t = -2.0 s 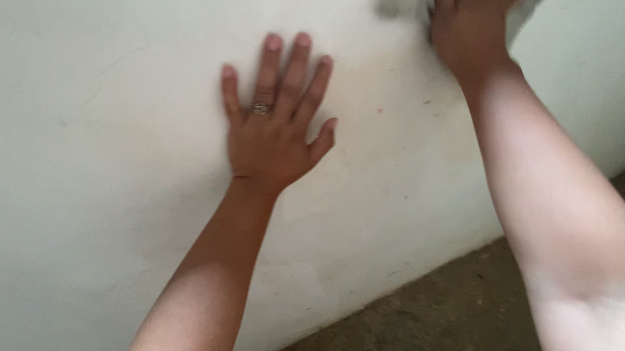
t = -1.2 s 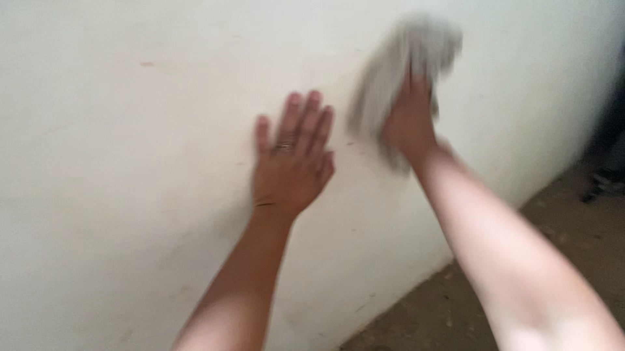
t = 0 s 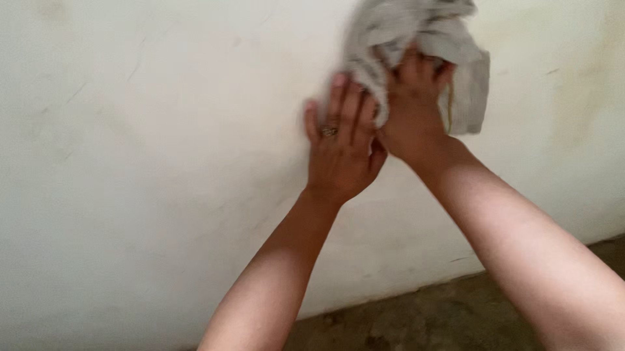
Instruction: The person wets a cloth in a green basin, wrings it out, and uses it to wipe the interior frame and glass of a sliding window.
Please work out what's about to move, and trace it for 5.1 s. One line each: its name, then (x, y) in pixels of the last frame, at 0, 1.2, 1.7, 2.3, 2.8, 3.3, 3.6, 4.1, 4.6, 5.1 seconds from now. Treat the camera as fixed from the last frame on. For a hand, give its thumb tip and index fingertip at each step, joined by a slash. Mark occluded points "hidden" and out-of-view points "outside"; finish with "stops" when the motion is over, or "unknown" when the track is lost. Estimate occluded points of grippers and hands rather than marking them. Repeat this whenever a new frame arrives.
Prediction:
light gray cloth: (420, 49) (248, 207) (253, 72) (386, 148) (443, 82) outside outside outside outside outside
left hand: (374, 141)/(366, 99) (269, 265)/(249, 243) (291, 147)/(270, 120) (389, 221)/(382, 185) (406, 154)/(424, 106) outside outside outside outside outside
right hand: (369, 115)/(371, 49) (260, 241)/(228, 211) (280, 114)/(262, 92) (394, 189)/(383, 172) (429, 128)/(420, 102) outside outside outside outside outside

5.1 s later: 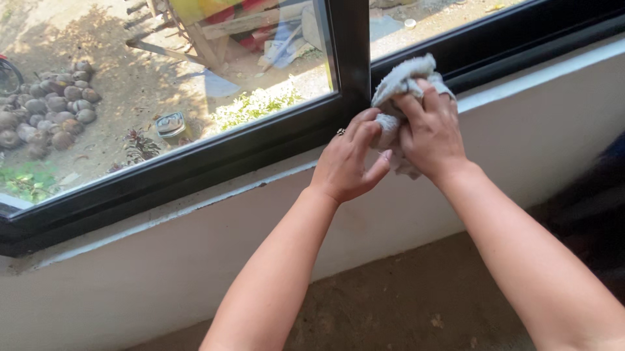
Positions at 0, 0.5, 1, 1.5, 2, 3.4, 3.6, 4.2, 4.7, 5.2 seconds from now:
light gray cloth: (408, 96) (415, 78) (442, 75) (433, 80) (424, 85) outside (459, 20) (402, 60) (354, 47) (366, 45)
left hand: (387, 157)/(378, 130) (364, 151)/(356, 120) (376, 151)/(367, 120) (389, 151)/(382, 125) (393, 151)/(388, 125) (440, 131)/(434, 86) (437, 129)/(429, 81) (428, 126)/(405, 87) (417, 118)/(397, 92) (399, 121)/(388, 104)
right hand: (402, 123)/(394, 97) (398, 106)/(394, 87) (425, 99)/(418, 73) (422, 125)/(411, 87) (432, 129)/(417, 88) (471, 13)/(465, 9) (439, 39)/(432, 32) (394, 93)/(376, 74) (358, 78)/(329, 64) (370, 73)/(342, 62)

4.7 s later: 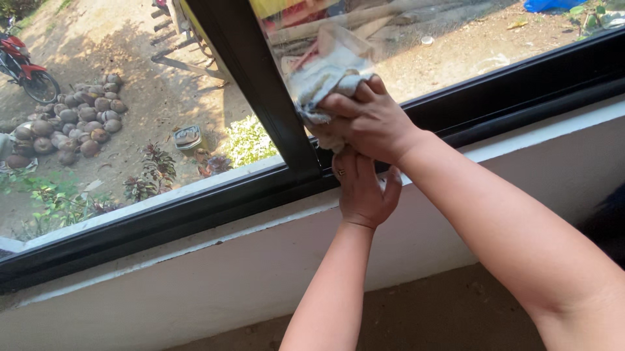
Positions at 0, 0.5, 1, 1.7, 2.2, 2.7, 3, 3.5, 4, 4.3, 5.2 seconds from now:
light gray cloth: (330, 94) (347, 89) (370, 46) (487, 14) outside outside (476, 36) (565, 4) outside (518, 8) outside
left hand: (393, 167)/(373, 140) (372, 170)/(360, 153) (386, 135)/(381, 114) (413, 126)/(418, 98) (398, 77)/(393, 36) (404, 112)/(401, 76) (442, 157)/(455, 122) (496, 148)/(508, 101) (496, 152)/(492, 101) (485, 151)/(482, 104) (521, 149)/(525, 98)
right hand: (335, 122)/(303, 110) (350, 115)/(322, 104) (362, 99)/(340, 74) (481, 39)/(474, 20) (388, 32)/outside outside (436, 86)/(440, 45) (520, 37)/outside outside (489, 60)/(502, 11) outside

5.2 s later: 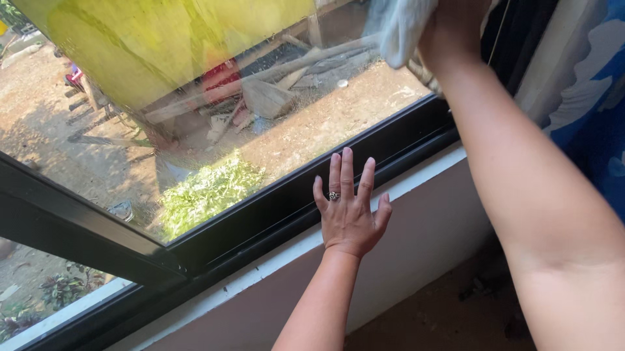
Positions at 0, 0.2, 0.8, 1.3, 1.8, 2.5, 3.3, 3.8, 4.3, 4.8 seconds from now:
light gray cloth: (408, 29) (437, 57) (408, 133) (443, 118) (419, 55) (452, 101) (435, 133) (414, 157) (465, 134) (468, 153)
left hand: (385, 197)/(371, 159) (384, 198)/(369, 160) (382, 202)/(368, 164) (386, 204)/(370, 166) (383, 203)/(364, 167) (382, 202)/(363, 166) (388, 206)/(369, 168) stops
right hand: (419, 3)/outside (423, 83)/(443, 32) (395, 156)/(396, 139) (414, 127)/(422, 130) (410, 49)/(433, 11) (459, 84)/(490, 65) (441, 127)/(456, 103) (419, 164)/(426, 137) (463, 153)/(473, 123) (475, 141)/(492, 115)

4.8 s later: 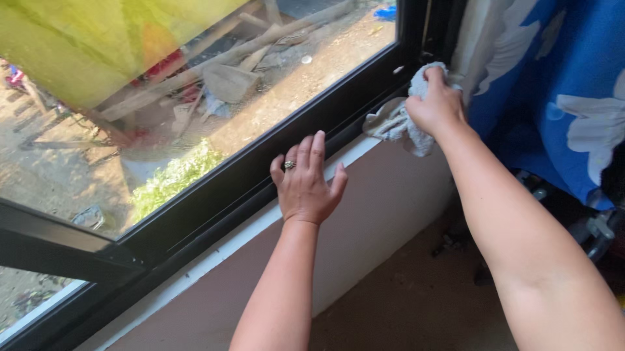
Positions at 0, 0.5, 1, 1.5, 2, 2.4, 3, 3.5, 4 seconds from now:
light gray cloth: (412, 113) (411, 113) (413, 113) (392, 122) (399, 118) (441, 94) (367, 133) stops
left hand: (338, 169)/(318, 133) (340, 167)/(321, 131) (343, 168)/(323, 133) (336, 165)/(316, 132) (335, 167)/(317, 135) (337, 166)/(319, 137) (325, 170)/(305, 139) (332, 171)/(315, 134) (275, 200)/(268, 169)
right hand: (416, 100)/(430, 74) (415, 105)/(429, 75) (415, 99)/(433, 72) (391, 121)/(402, 92) (404, 107)/(420, 78) (434, 95)/(441, 65) (356, 152)/(352, 132) (344, 158)/(344, 143) (328, 149)/(325, 136)

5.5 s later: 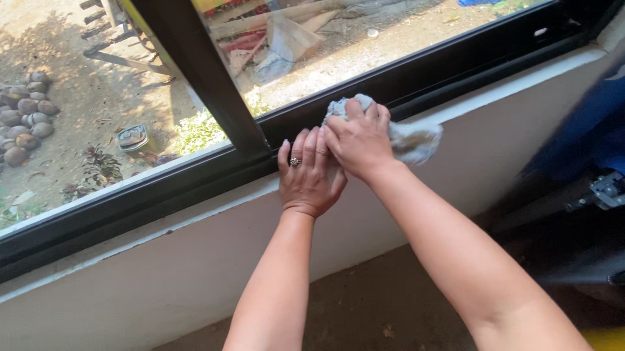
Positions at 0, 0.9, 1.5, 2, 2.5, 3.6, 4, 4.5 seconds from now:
light gray cloth: (381, 125) (445, 86) (472, 88) (530, 61) (414, 93) (311, 131) (313, 131) (329, 127)
left hand: (342, 168)/(325, 129) (332, 161)/(318, 124) (421, 115)/(409, 91) (429, 123)/(414, 95) (386, 130)/(375, 95) (285, 159)/(275, 133) (284, 164)/(275, 135) (283, 168)/(275, 137)
right hand: (331, 134)/(336, 129) (408, 94)/(413, 90) (467, 68)/(467, 63) (508, 56)/(512, 50) (379, 104)/(381, 94) (287, 133)/(291, 124) (291, 135)/(296, 126) (296, 139)/(297, 122)

